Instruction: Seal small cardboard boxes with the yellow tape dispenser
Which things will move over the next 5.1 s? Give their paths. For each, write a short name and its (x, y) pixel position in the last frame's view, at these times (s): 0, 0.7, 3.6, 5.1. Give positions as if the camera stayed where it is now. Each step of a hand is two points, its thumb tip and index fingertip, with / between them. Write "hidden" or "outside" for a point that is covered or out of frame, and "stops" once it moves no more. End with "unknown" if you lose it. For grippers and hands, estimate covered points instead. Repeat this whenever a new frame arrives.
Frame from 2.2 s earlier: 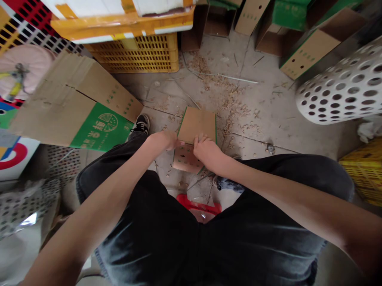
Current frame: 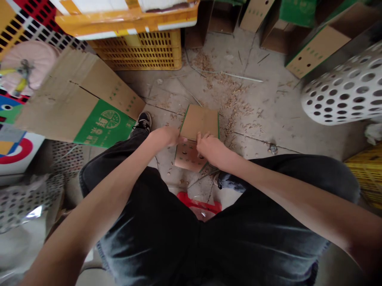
right hand: (207, 146)/(199, 133) (204, 140)/(199, 137) (202, 140)/(202, 135) (197, 138)/(198, 139)

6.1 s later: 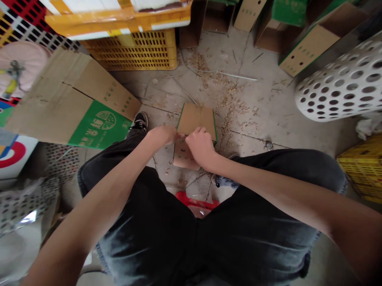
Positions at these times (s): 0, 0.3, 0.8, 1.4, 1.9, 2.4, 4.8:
right hand: (193, 136)/(194, 140) (194, 138)/(194, 141) (195, 142)/(196, 136) (195, 142)/(195, 144) (190, 142)/(194, 146) (191, 144)/(194, 146) (187, 149)/(190, 150)

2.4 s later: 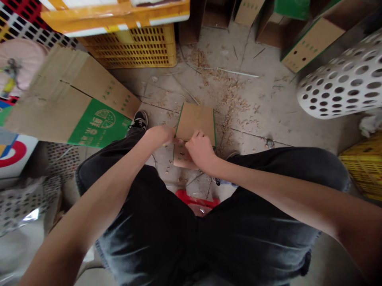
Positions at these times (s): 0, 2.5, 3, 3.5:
right hand: (191, 142)/(194, 145) (187, 147)/(190, 148) stops

